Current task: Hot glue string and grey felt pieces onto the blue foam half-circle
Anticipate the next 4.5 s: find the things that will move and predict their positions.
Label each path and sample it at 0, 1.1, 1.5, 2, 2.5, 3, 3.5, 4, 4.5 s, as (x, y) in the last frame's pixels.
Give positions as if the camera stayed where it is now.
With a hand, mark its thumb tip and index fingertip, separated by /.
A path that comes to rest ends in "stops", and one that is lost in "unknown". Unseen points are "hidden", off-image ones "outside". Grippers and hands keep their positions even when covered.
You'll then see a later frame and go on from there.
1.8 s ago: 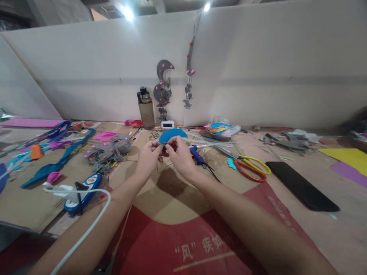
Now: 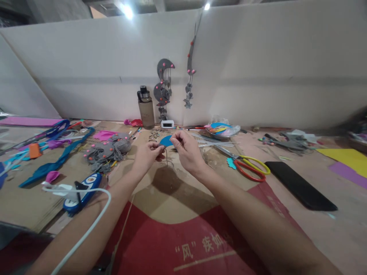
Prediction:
blue foam half-circle with grey felt piece: (167, 141) (162, 132) (160, 137) (163, 138) (164, 138) (164, 138) (164, 137) (162, 136) (161, 133)
blue hot glue gun: hidden (194, 139) (185, 136) (180, 142) (179, 144) (179, 144) (180, 143) (181, 143) hidden
grey string: (167, 159) (161, 160) (159, 155) (161, 156) (161, 157) (162, 158) (161, 156) (160, 156) (161, 160)
left hand: (166, 146)/(164, 150) (155, 140)/(153, 143) (157, 143)/(156, 147) (162, 144)/(160, 149) (163, 146)/(161, 150) (163, 145)/(162, 150) (160, 143)/(159, 148) (158, 142)/(156, 146) (155, 139)/(154, 143)
right hand: (172, 138)/(171, 143) (195, 149)/(194, 145) (182, 148)/(182, 143) (180, 153)/(177, 147) (179, 154)/(176, 148) (179, 154)/(177, 149) (180, 154)/(179, 149) (182, 154)/(181, 150) unknown

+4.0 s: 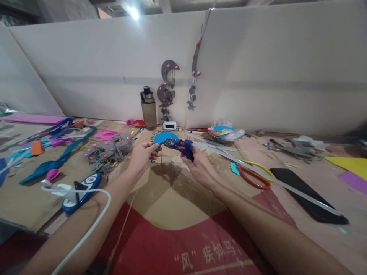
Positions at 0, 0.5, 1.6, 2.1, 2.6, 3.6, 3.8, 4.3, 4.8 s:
blue foam half-circle with grey felt piece: (165, 137) (163, 134) (169, 133) (171, 133) (173, 133) (175, 134) (173, 135) (173, 135) (178, 134)
blue hot glue gun: (183, 146) hidden (200, 157) stops
grey string: (162, 157) (163, 162) (170, 166) (170, 165) (171, 165) (167, 167) (166, 166) (164, 166) (163, 162)
left hand: (160, 143)/(158, 148) (157, 141)/(156, 144) (161, 140)/(161, 142) (159, 139)/(160, 143) (159, 140)/(159, 144) (162, 141)/(159, 143) (161, 142)/(159, 143) (157, 141)/(157, 143) (150, 137)/(152, 143)

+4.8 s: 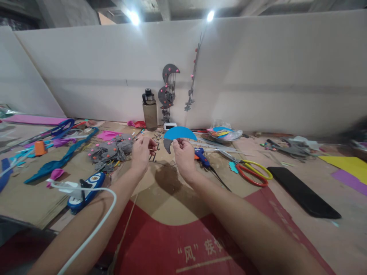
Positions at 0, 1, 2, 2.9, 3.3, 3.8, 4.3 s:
blue foam half-circle with grey felt piece: (179, 134) (176, 134) (156, 135) (157, 133) (158, 133) (164, 133) (170, 130)
left hand: (153, 137)/(154, 142) (158, 142)/(160, 142) (167, 143)/(163, 145) (165, 141)/(162, 145) (167, 142)/(161, 143) (168, 145)/(166, 144) (166, 143)/(163, 144)

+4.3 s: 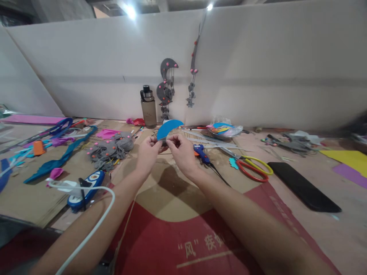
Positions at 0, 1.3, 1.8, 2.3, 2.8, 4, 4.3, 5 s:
blue foam half-circle with grey felt piece: (169, 127) (174, 131) (176, 133) (179, 132) (188, 152) (215, 138) (202, 148) (196, 152)
grey yarn ball: (126, 144) (126, 144) (126, 144) (126, 144) (126, 144) (126, 144) (139, 153) (143, 155)
grey string: (166, 159) (165, 159) (165, 160) (166, 157) hidden (178, 195) (181, 217) (180, 195)
left hand: (165, 140)/(161, 141) (163, 138)/(162, 139) (162, 137)/(163, 140) (161, 139)/(160, 143) (169, 148)/(169, 154) (193, 183)/(186, 190) (201, 194)/(198, 197) (150, 161)/(151, 151)
right hand: (169, 141)/(168, 142) (171, 138)/(170, 143) (170, 138)/(169, 144) (174, 138)/(175, 145) (183, 158)/(181, 163) (207, 142)/(205, 148) (196, 153)/(196, 160) (190, 158)/(191, 165)

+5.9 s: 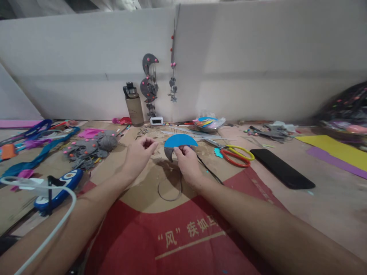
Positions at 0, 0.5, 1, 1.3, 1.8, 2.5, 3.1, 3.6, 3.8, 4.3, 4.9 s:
blue foam half-circle with grey felt piece: (180, 141) (179, 142) (176, 144) (179, 142) (180, 141) (179, 140) (180, 140) (179, 141) (178, 141) (154, 138) (149, 133)
left hand: (159, 143)/(157, 146) (166, 151)/(165, 154) (161, 153)/(162, 155) (161, 151)/(161, 154) (166, 150)/(165, 150) (169, 151)/(169, 150) (167, 149)/(162, 148) (170, 152)/(167, 151) (171, 154)/(166, 151) (167, 148)/(162, 149) (160, 142)/(158, 144)
right hand: (175, 146)/(174, 152) (173, 148)/(174, 153) (170, 151)/(173, 160) (173, 147)/(174, 155) (174, 147)/(175, 152) (174, 146)/(174, 153) (174, 146)/(174, 153) (172, 147)/(171, 152) (171, 148)/(169, 153) (171, 149)/(168, 149) (175, 143)/(173, 149)

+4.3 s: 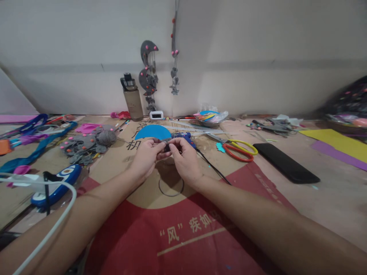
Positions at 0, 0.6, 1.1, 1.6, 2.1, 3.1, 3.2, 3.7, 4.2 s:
blue foam half-circle with grey felt piece: (154, 132) (148, 127) (150, 128) (145, 127) (143, 125) stops
blue hot glue gun: (186, 139) (186, 139) (182, 138) (179, 126) (172, 129) (168, 134) stops
left hand: (167, 142)/(163, 143) (160, 137)/(158, 139) (160, 139)/(159, 141) (155, 137)/(155, 138) (153, 137)/(151, 139) stops
right hand: (172, 143)/(168, 144) (176, 137)/(173, 143) (187, 146)/(190, 147) (179, 139)/(180, 130) (175, 140)/(177, 135) (173, 143)/(173, 131) stops

